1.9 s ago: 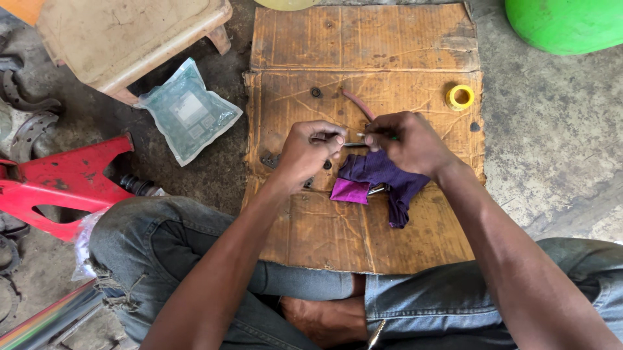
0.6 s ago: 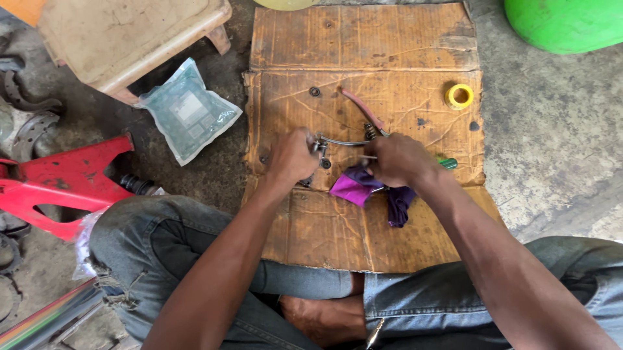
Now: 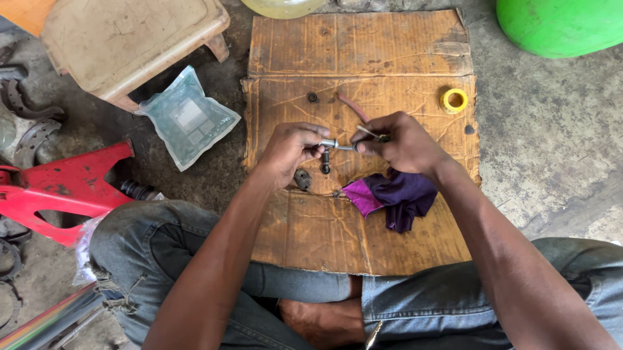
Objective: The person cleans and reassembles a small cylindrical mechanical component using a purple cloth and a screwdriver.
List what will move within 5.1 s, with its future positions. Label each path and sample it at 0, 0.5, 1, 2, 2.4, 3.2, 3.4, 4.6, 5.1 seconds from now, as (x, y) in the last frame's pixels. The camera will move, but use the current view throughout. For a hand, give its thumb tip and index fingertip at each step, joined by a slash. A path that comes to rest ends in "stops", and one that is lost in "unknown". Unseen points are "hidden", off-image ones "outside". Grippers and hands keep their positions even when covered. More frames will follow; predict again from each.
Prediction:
small green-handled screwdriver: (376, 136) (375, 131) (374, 130) (342, 141) (345, 142) (352, 145) (353, 146) (365, 166) (355, 150)
small cylindrical metal piston: (327, 144) (336, 139) (338, 142) (324, 131) (330, 130) (338, 137) (335, 141) (353, 175) (348, 154)
left hand: (319, 138)/(327, 134) (333, 130)/(344, 138) (332, 132)/(339, 141) (333, 129)/(323, 128) (338, 135)/(325, 128) (351, 129)/(340, 138) (345, 128)/(342, 145) (362, 159)/(345, 182) (343, 138)/(345, 162)
right hand: (359, 151)/(354, 144) (354, 143)/(350, 132) (351, 141)/(350, 129) (344, 145)/(338, 146) (345, 141)/(343, 132) (354, 147)/(352, 135) (356, 150)/(349, 133) (377, 168)/(364, 148) (364, 144)/(356, 133)

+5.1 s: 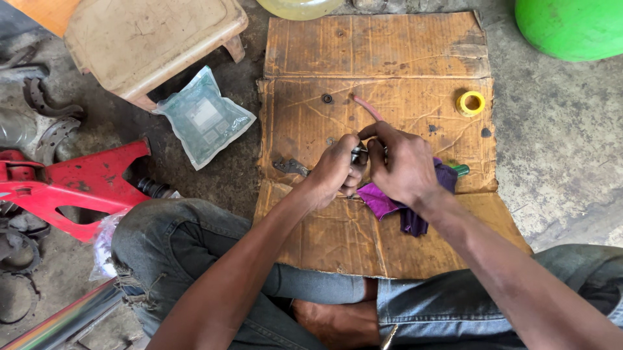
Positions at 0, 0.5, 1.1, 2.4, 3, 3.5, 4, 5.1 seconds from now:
small green-handled screwdriver: (365, 151) hidden hidden (399, 170) hidden hidden hidden (422, 117)
small cylindrical metal piston: (357, 155) (357, 158) (388, 207) (392, 185) (384, 175) (376, 170) (375, 173) (325, 133)
left hand: (352, 139)/(354, 163) (357, 139)/(351, 167) (402, 195)/(380, 206) (389, 191)/(406, 195) (377, 181)/(394, 182) (371, 180)/(380, 176) (366, 174)/(380, 169) (330, 156)/(335, 129)
right hand: (374, 145)/(366, 134) (389, 153)/(371, 136) (379, 158)/(366, 152) (371, 141)/(400, 158) (371, 132)/(387, 143) (375, 141)/(391, 155) (389, 146)/(393, 155) (393, 132)/(386, 129)

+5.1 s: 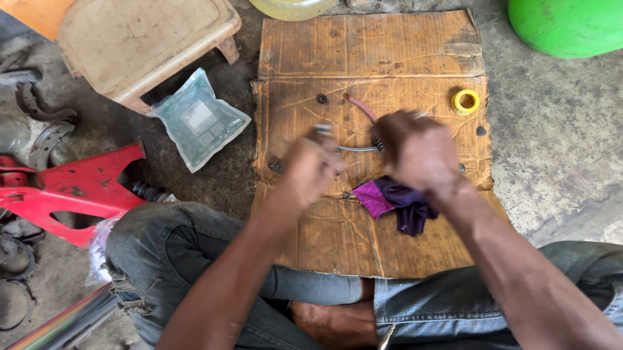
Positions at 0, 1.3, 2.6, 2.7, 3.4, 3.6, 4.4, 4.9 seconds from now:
small green-handled screwdriver: (419, 117) (357, 141) (370, 144) (367, 144) (378, 141) (373, 150) (369, 165) (410, 153)
small cylindrical metal piston: (322, 133) (338, 144) (332, 147) (333, 147) (308, 128) (309, 138) (321, 144) (300, 128)
left hand: (328, 156)/(332, 129) (330, 130)/(337, 145) (326, 124)/(336, 145) (327, 124)/(342, 148) (318, 129)/(319, 124) (309, 116)/(314, 124) (313, 158)/(324, 144) (320, 136)/(317, 133)
right hand: (390, 132)/(383, 129) (362, 145)/(358, 138) (360, 148)/(356, 139) (361, 150)/(355, 140) (366, 149)/(370, 149) (368, 163)/(369, 161) (361, 181)/(363, 171) (404, 183)/(406, 165)

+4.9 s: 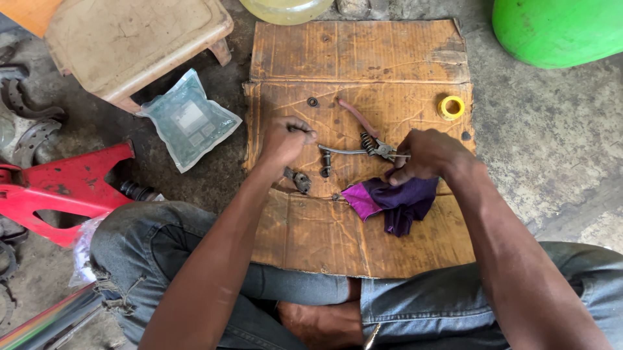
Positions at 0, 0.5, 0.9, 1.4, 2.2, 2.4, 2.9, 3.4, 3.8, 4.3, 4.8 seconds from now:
purple cloth: (392, 199) (368, 176) (364, 174) (365, 178) (358, 175) (359, 177) (353, 180) stops
small green-handled screwdriver: (403, 156) (382, 135) (385, 128) (382, 129) (376, 136) (382, 135) (366, 137) (361, 142) (363, 141) (366, 136) (374, 136)
small cylindrical metal piston: (295, 129) (335, 155) (328, 153) (334, 154) (331, 158) (330, 159) (323, 151) (319, 154) (322, 152) stops
left hand: (314, 138)/(311, 135) (356, 177)/(353, 167) (352, 172)/(349, 164) (357, 175)/(355, 165) (346, 156)/(346, 152) (350, 145)/(350, 150) (335, 120)/(333, 147) (334, 121)/(330, 142) (336, 125)/(330, 142) (337, 125)/(334, 144) (340, 131)/(335, 145)
right hand: (397, 184)/(399, 167) (363, 149)/(368, 142) (369, 137)/(358, 137) (371, 150)/(357, 146) (353, 145)/(354, 147) (355, 148)/(354, 144) (347, 148)/(341, 146) (343, 153)/(344, 161) (343, 151)/(345, 158) (349, 149)/(344, 142) (348, 149)/(345, 135)

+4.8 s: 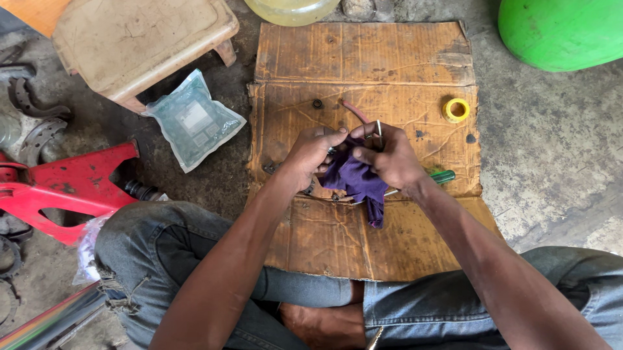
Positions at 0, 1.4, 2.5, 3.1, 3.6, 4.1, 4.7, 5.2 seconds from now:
small green-handled screwdriver: (380, 137) (376, 138) (384, 133) (379, 140) (370, 133) (371, 136) (372, 139) (367, 139)
small cylindrical metal piston: (331, 151) (333, 163) (336, 146) (350, 147) (341, 145) (352, 147) (345, 143) (337, 146)
left hand: (345, 132)/(341, 146) (348, 149)/(349, 154) (354, 145)/(354, 155) (351, 150)/(352, 149) (358, 148)/(359, 151) (359, 152)/(361, 153) (346, 145)/(345, 150) (353, 153)/(349, 154)
right hand: (353, 149)/(351, 136) (359, 157)/(351, 126) (365, 156)/(362, 124) (359, 150)/(357, 143) (360, 137)/(359, 144) (374, 117)/(369, 153) (364, 155)/(353, 152) (356, 152)/(354, 155)

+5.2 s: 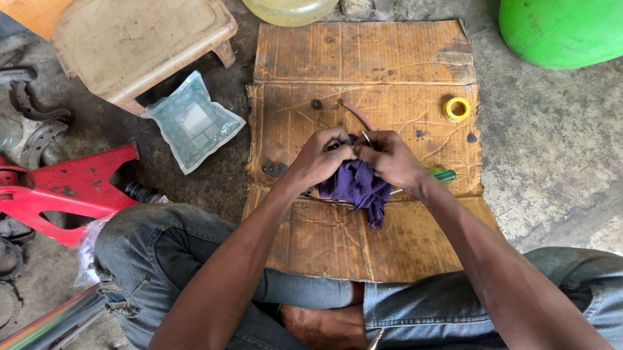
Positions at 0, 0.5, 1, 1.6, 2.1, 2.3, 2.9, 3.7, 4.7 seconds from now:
purple cloth: (356, 184) (357, 189) (357, 188) (373, 199) (373, 199) (373, 199) (373, 199) (396, 197) (392, 204)
small green-handled screwdriver: (367, 139) (368, 146) (366, 140) (399, 159) (364, 145) (365, 147) (372, 141) hidden (376, 143)
small cylindrical metal piston: (337, 146) (351, 148) (350, 147) (319, 141) (344, 149) (346, 152) (341, 148) hidden (335, 151)
small black rubber seal: hidden hidden hidden hidden hidden hidden hidden (366, 150) (349, 158)
left hand: (353, 153)/(350, 154) (351, 141)/(349, 155) (347, 129)/(348, 150) (315, 121)/(322, 123) (340, 132)/(344, 136) (345, 135)/(345, 139) (341, 133)/(341, 138) (319, 143)/(317, 143) (345, 154)/(349, 156)
right hand: (356, 152)/(354, 155) (352, 159)/(350, 158) (357, 153)/(349, 155) (404, 188)/(416, 191) (354, 158)/(353, 153) (356, 160)/(356, 163) (352, 158)/(350, 143) (430, 172)/(429, 170) (355, 162)/(356, 156)

